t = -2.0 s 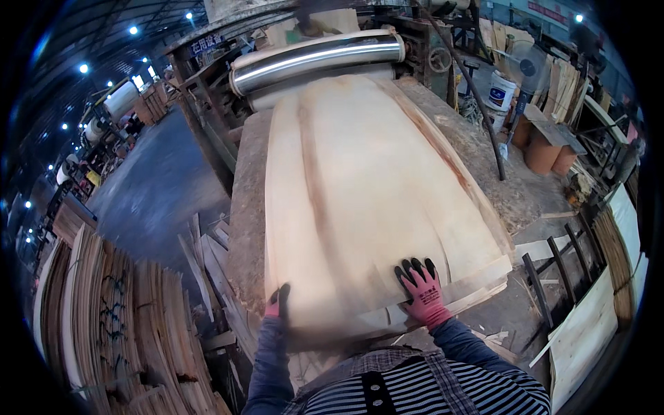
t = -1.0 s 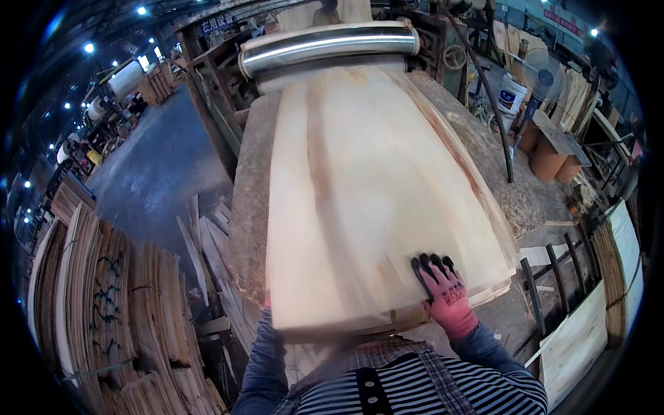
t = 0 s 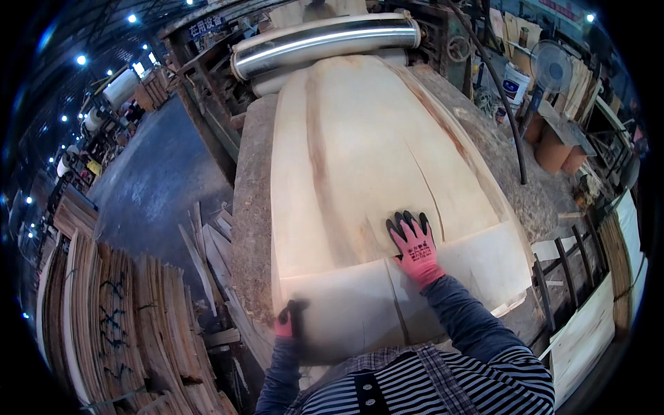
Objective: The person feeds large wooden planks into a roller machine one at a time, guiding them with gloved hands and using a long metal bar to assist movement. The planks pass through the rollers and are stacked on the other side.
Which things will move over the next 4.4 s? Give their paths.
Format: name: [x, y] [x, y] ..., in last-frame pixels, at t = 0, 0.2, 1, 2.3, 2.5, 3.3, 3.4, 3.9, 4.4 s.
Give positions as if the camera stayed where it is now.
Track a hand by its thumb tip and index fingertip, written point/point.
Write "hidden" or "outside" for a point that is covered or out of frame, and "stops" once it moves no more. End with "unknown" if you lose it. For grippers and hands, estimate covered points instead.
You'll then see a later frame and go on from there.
pale veneer sheet with long brown stripe: [373, 150] [376, 150] [376, 151] [317, 101] [317, 101] hidden hidden hidden hidden
whitish veneer sheet with narrow brown stripe: [384, 301] [384, 301] [384, 301] [366, 226] [346, 240] [315, 217] [313, 189] [332, 112] hidden
pale veneer sheet with two brown bands: hidden hidden hidden hidden hidden hidden [357, 333] [360, 250] [345, 247]
left hand: [291, 302]/[302, 304] [291, 302]/[303, 303] [291, 302]/[302, 304] [304, 306]/[299, 302] [303, 302]/[307, 290] [313, 345]/[298, 332] [307, 345]/[297, 333] [295, 350]/[289, 339] [320, 404]/[319, 361]
right hand: [395, 257]/[394, 230] [395, 257]/[394, 229] [394, 259]/[393, 230] [374, 269]/[381, 230] [404, 357]/[411, 318] [402, 333]/[393, 308] [388, 292]/[380, 267] [340, 216]/[342, 187] [430, 352]/[444, 321]

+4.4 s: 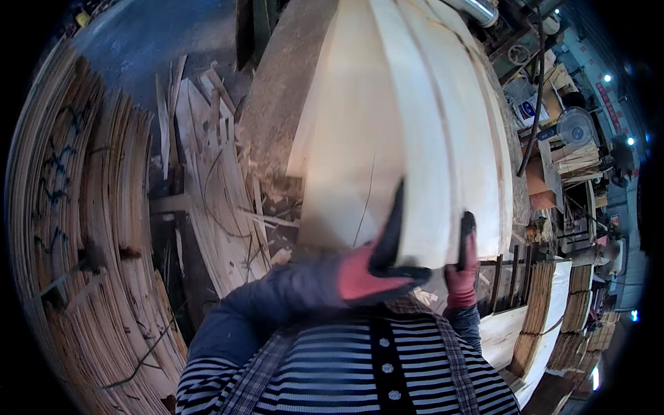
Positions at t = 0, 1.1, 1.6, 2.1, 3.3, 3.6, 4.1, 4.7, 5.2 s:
pale veneer sheet with two brown bands: [441, 124] [437, 16] outside outside hidden hidden hidden hidden hidden
whitish veneer sheet with triangular brown patch: [358, 145] [411, 141] [430, 107] [429, 100] [427, 106] [428, 107] [428, 106] [421, 107] [417, 107]
left hand: [404, 282]/[409, 225] [306, 218]/[296, 194] [299, 199]/[292, 178] [295, 199]/[289, 177] [311, 180]/[292, 161] [307, 179]/[302, 162] [325, 168]/[346, 161] [305, 180]/[316, 170] [304, 183]/[314, 176]
right hand: [443, 262]/[469, 235] [395, 99]/[409, 78] [408, 233]/[428, 211] stops

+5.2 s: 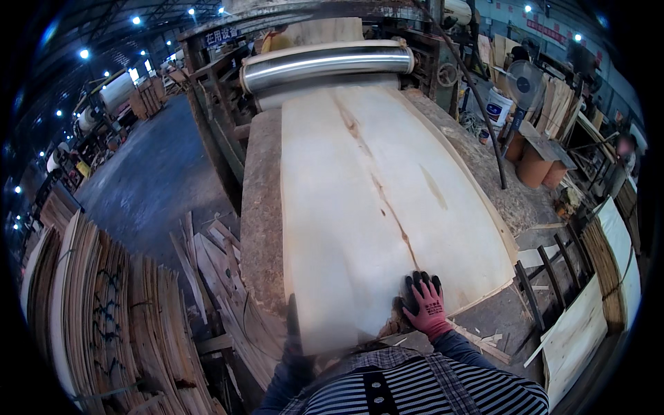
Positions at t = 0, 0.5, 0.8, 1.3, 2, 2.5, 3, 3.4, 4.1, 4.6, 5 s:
whitish veneer sheet with triangular brown patch: [379, 195] [382, 198] [375, 200] [348, 169] stops
long dark metal bar: [476, 99] [476, 99] [476, 99] [476, 99] [484, 113] [465, 127] [468, 92] [487, 89] [463, 76] [452, 68] [447, 63]
left hand: [302, 306]/[311, 297] [292, 301]/[293, 293] [279, 295]/[263, 283] [500, 275]/[498, 258] [515, 192]/[507, 175] [486, 203]/[478, 194] [497, 199]/[491, 194] [513, 204]/[505, 209] [493, 168]/[486, 176] [478, 165]/[472, 173] [469, 159]/[463, 167]
right hand: [405, 310]/[414, 286] [402, 311]/[411, 288] [406, 307]/[413, 284] [614, 307]/[620, 292] [604, 237]/[604, 226] [569, 182]/[566, 174] [521, 142]/[515, 135] [480, 73]/[479, 75] [453, 73]/[452, 76] [442, 67]/[443, 71] [453, 78]/[451, 80]

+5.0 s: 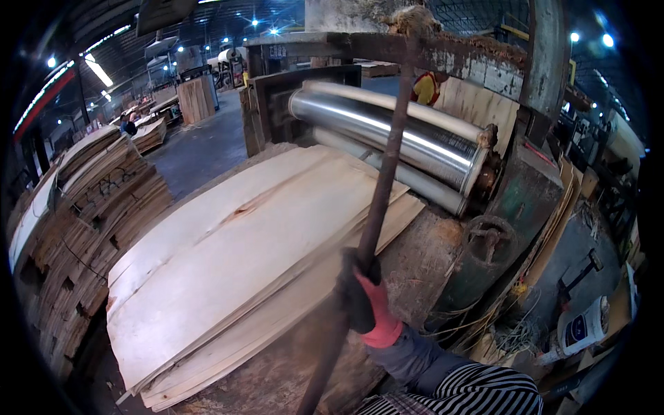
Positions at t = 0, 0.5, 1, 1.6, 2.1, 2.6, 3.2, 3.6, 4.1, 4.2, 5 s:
whitish veneer sheet with triangular brown patch: [228, 239] [228, 239] [228, 239] [228, 239] [228, 239] [228, 239] [228, 239] [228, 239] [228, 239] [228, 239] [201, 266]
long dark metal bar: [378, 213] [355, 231] [351, 225] [354, 208] [373, 206] [378, 310] [392, 284] stops
left hand: [316, 378]/[308, 373] [308, 383]/[302, 376] [305, 378]/[299, 372] [299, 379]/[292, 373] [303, 383]/[299, 377] [319, 387]/[311, 370] outside unknown
right hand: [348, 257]/[347, 258] [341, 258]/[341, 253] [331, 263]/[330, 257] [328, 241]/[327, 231] [385, 143]/[380, 149] [382, 284]/[379, 276] [378, 347]/[405, 325] outside/[183, 404] [130, 383]/[121, 359] [118, 366]/[111, 340] [103, 320]/[104, 305]

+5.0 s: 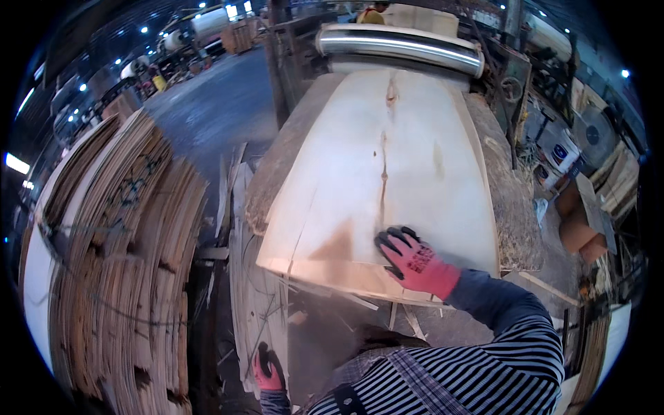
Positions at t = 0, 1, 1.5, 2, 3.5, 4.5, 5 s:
whitish veneer sheet with triangular brown patch: [389, 156] [385, 151] [362, 125] [368, 114] [286, 76] hidden hidden
pale veneer sheet with split end: hidden [343, 253] [343, 253] [343, 253] [323, 151] [366, 95] [337, 77]
veneer sheet with tan streaks: hidden hidden hidden hidden [265, 171] [350, 209] [320, 159]
left hand: [275, 360]/[262, 348] [267, 246]/[266, 237] [271, 249]/[274, 243] [271, 257]/[273, 249] [265, 225]/[282, 212] [270, 249]/[267, 243] [268, 222]/[269, 214]
right hand: [392, 270]/[386, 242] [394, 248]/[399, 225] [375, 219]/[382, 197] [380, 212]/[386, 191] [391, 293]/[403, 269] [364, 163]/[373, 142] [335, 278]/[351, 251]

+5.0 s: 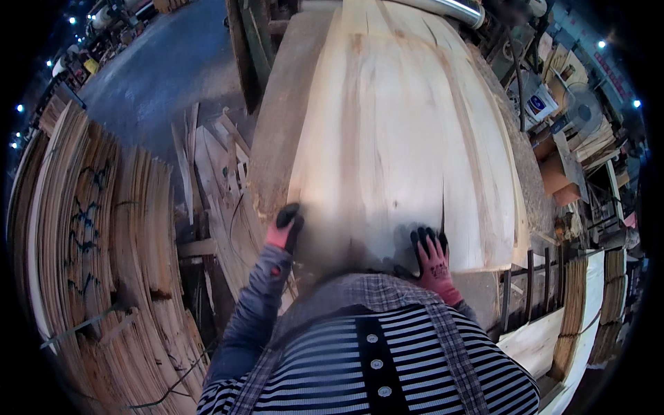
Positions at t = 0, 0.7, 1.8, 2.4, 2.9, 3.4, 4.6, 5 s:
veneer sheet with tan streaks: [399, 140] [403, 140] outside outside hidden hidden hidden hidden
streaked veneer sheet with small knots: hidden hidden [423, 123] [425, 101] [429, 55] [422, 22] hidden hidden
cracked veneer sheet with reddish streak: hidden hidden hidden hidden [393, 190] [418, 151] [439, 62] [427, 38]
left hand: [301, 218]/[297, 205] [314, 188]/[335, 180] [316, 212]/[322, 205] [305, 231]/[303, 215] [293, 234]/[287, 220] [306, 215]/[309, 203] [306, 247]/[290, 224] [296, 237]/[289, 221]
right hand: [405, 274]/[420, 241] [440, 275]/[451, 240] [420, 269]/[422, 238] [454, 253]/[454, 218] [418, 136]/[424, 114] [411, 281]/[413, 254] [429, 151]/[429, 130] [413, 180]/[424, 154]

